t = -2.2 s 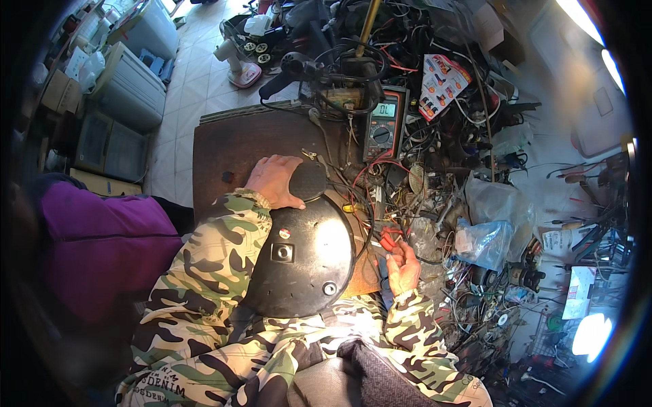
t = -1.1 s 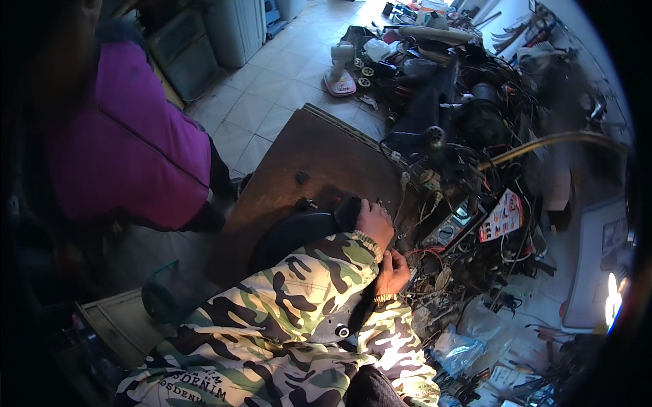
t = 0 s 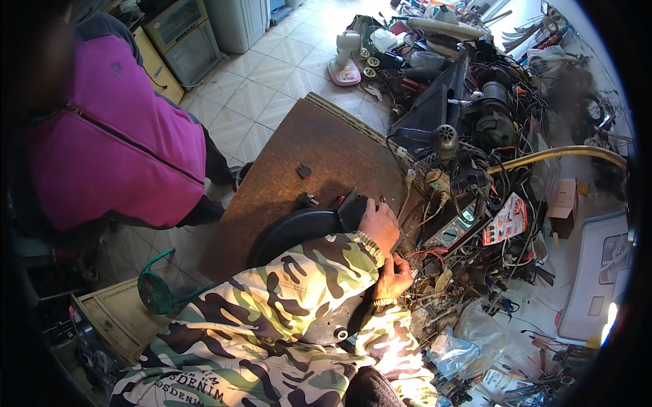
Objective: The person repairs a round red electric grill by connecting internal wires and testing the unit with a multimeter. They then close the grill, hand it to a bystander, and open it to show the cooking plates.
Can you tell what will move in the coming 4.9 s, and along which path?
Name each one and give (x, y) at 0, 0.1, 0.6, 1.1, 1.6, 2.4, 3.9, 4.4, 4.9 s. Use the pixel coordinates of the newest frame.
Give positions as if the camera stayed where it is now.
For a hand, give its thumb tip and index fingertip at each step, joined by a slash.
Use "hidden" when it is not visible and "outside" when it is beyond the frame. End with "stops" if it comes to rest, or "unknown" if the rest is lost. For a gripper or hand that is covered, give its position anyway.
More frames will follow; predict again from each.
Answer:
round red and black electric grill: (314, 273) (313, 273) (313, 273) (309, 276) (319, 280) (316, 275) (328, 273) stops
left hand: (383, 234)/(388, 217) (383, 234)/(387, 217) (380, 234)/(385, 218) (365, 240)/(378, 219) (345, 240)/(372, 207) (340, 236)/(370, 202) (370, 249)/(387, 216) stops
right hand: (388, 253)/(388, 256) (387, 253)/(387, 256) (384, 256)/(389, 256) (383, 256)/(388, 255) (364, 328)/(366, 325) (372, 311)/(379, 309) (417, 208)/(428, 205) (415, 210)/(424, 201) (409, 208)/(422, 203)

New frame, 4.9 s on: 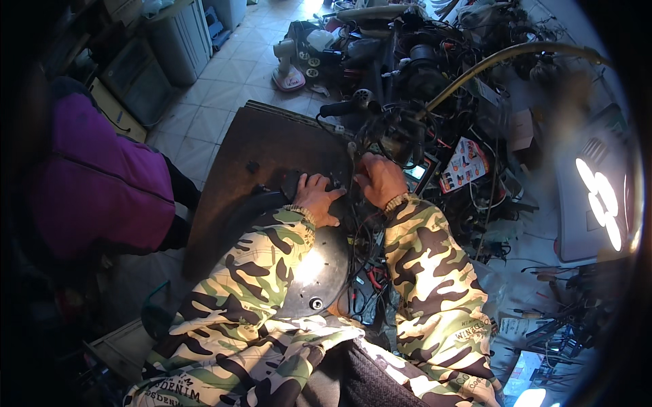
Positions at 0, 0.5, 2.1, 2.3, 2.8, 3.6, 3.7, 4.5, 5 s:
red-handled screwdriver: hidden hidden (363, 179) (366, 176) (361, 159) (312, 163) stops
left hand: (335, 225)/(342, 192) (335, 225)/(343, 192) (335, 224)/(340, 191) (337, 224)/(341, 190) (318, 193)/(309, 169) (304, 189)/(296, 169) stops
right hand: (353, 175)/(364, 168) (355, 176)/(362, 166) (358, 182)/(366, 172) (361, 182)/(369, 173) (349, 168)/(360, 164) (319, 155)/(321, 147) (317, 153)/(321, 145) (306, 153)/(312, 147) (306, 156)/(317, 147)

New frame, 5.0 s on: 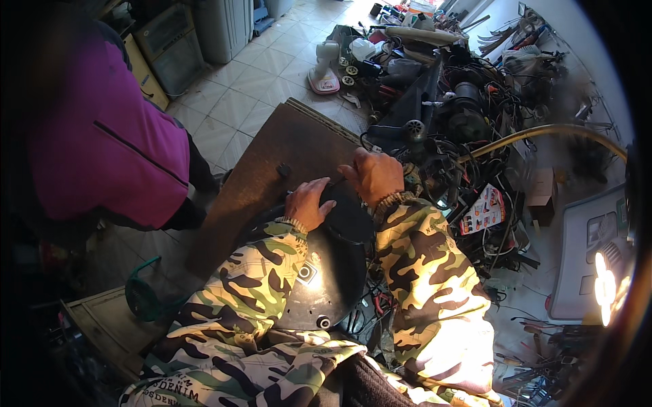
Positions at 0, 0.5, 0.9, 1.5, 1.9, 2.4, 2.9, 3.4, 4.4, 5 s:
round red and black electric grill: (311, 266) (311, 266) (311, 267) (311, 267) (310, 265) (312, 268) (308, 265) (304, 266) (300, 269) (296, 259)
red-handled screwdriver: (344, 178) (344, 178) (343, 177) (344, 177) (345, 177) (345, 180) (345, 183) (345, 186) (385, 377) hidden
left hand: (331, 202)/(327, 178) (332, 202)/(327, 178) (332, 202)/(327, 178) (331, 203)/(326, 178) (330, 202)/(325, 177) (332, 204)/(328, 180) (334, 203)/(329, 180) (335, 204)/(330, 181) (254, 279)/(257, 261) (242, 297)/(224, 263)
right hand: (344, 169)/(356, 163) (346, 170)/(353, 161) (344, 170)/(353, 162) (344, 171)/(354, 164) (345, 172)/(354, 163) (343, 175)/(353, 166) (342, 175)/(354, 166) (345, 178)/(357, 174) (384, 377)/(390, 373) (388, 367)/(397, 364)

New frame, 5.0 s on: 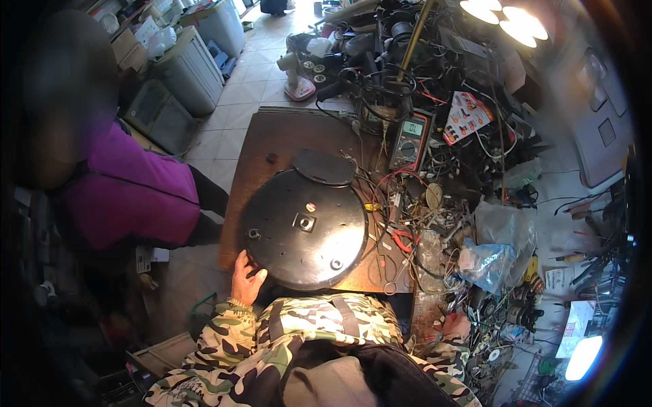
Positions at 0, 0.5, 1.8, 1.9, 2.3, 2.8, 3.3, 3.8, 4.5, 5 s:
round red and black electric grill: (304, 226) (307, 227) (363, 215) (348, 207) (288, 215) (284, 240) (276, 230) (290, 225) (289, 217) (289, 217)
black power cord with plug: hidden hidden (297, 213) (297, 213) hidden hidden hidden (402, 218) (291, 258) (324, 240)
left hand: (264, 271)/(246, 250) (252, 248)/(246, 237) (325, 256)/(332, 247) (307, 244)/(317, 228) (245, 232)/(255, 211) (227, 246)/(237, 236) (217, 232)/(232, 225) (236, 229)/(248, 220) (310, 273)/(312, 249) (339, 255)/(335, 218)
right hand: (448, 318)/(458, 313) (401, 276)/(401, 280) (336, 240)/(386, 183) (312, 242)/(356, 183) (264, 272)/(269, 227) (338, 262)/(333, 263) (343, 245)/(337, 247) (395, 232)/(399, 232) (372, 220)/(381, 202) (342, 259)/(341, 235)

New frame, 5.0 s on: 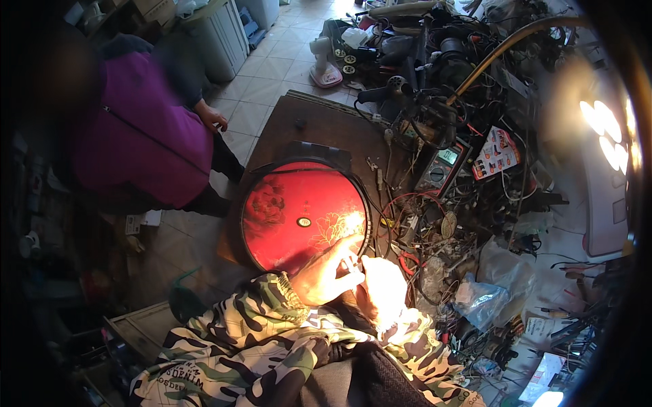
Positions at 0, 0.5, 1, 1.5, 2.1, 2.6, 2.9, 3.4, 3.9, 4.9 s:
black power cord with plug: (349, 265) (424, 185) (414, 145) stops
left hand: (355, 276)/(358, 237) (251, 231)/(246, 218) (230, 232)/(219, 227) (233, 235)/(223, 233) (233, 233)/(224, 233) (234, 231)/(223, 229) (240, 203)/(229, 185) (260, 131)/(256, 135) (268, 146)/(269, 135) (241, 215)/(238, 205)
right hand: (356, 278)/(363, 257) (417, 189)/(417, 191) (407, 150)/(413, 158) (407, 146)/(413, 157) (410, 145)/(412, 159) (404, 152)/(406, 158) (387, 250)/(384, 255) (346, 267)/(357, 268) (365, 236)/(373, 238) (341, 169)/(347, 174)

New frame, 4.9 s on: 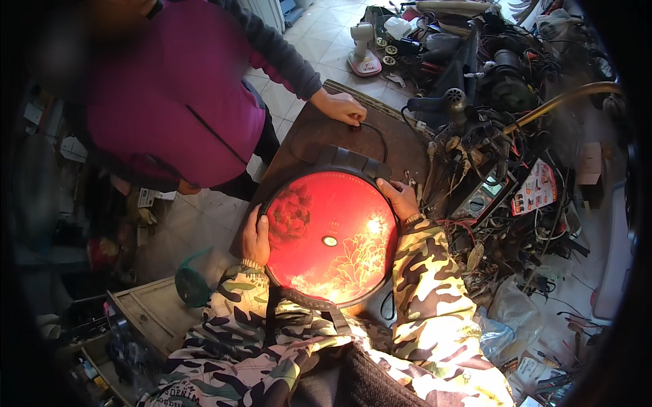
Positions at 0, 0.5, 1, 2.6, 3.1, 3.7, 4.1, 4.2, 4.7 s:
left hand: (263, 217)/(260, 204) (262, 217)/(258, 203) (260, 214)/(260, 201) (256, 222)/(241, 211) (255, 228)/(239, 217) (253, 222)/(236, 211) (245, 227)/(230, 211) (251, 227)/(238, 209) (264, 221)/(252, 207)
right hand: (379, 180)/(383, 183) (378, 180)/(383, 179) (379, 195)/(387, 190) (461, 191)/(459, 195) (457, 181)/(461, 188) (373, 308)/(377, 304) (364, 305)/(369, 302) (366, 306)/(372, 303) (385, 285)/(392, 286)

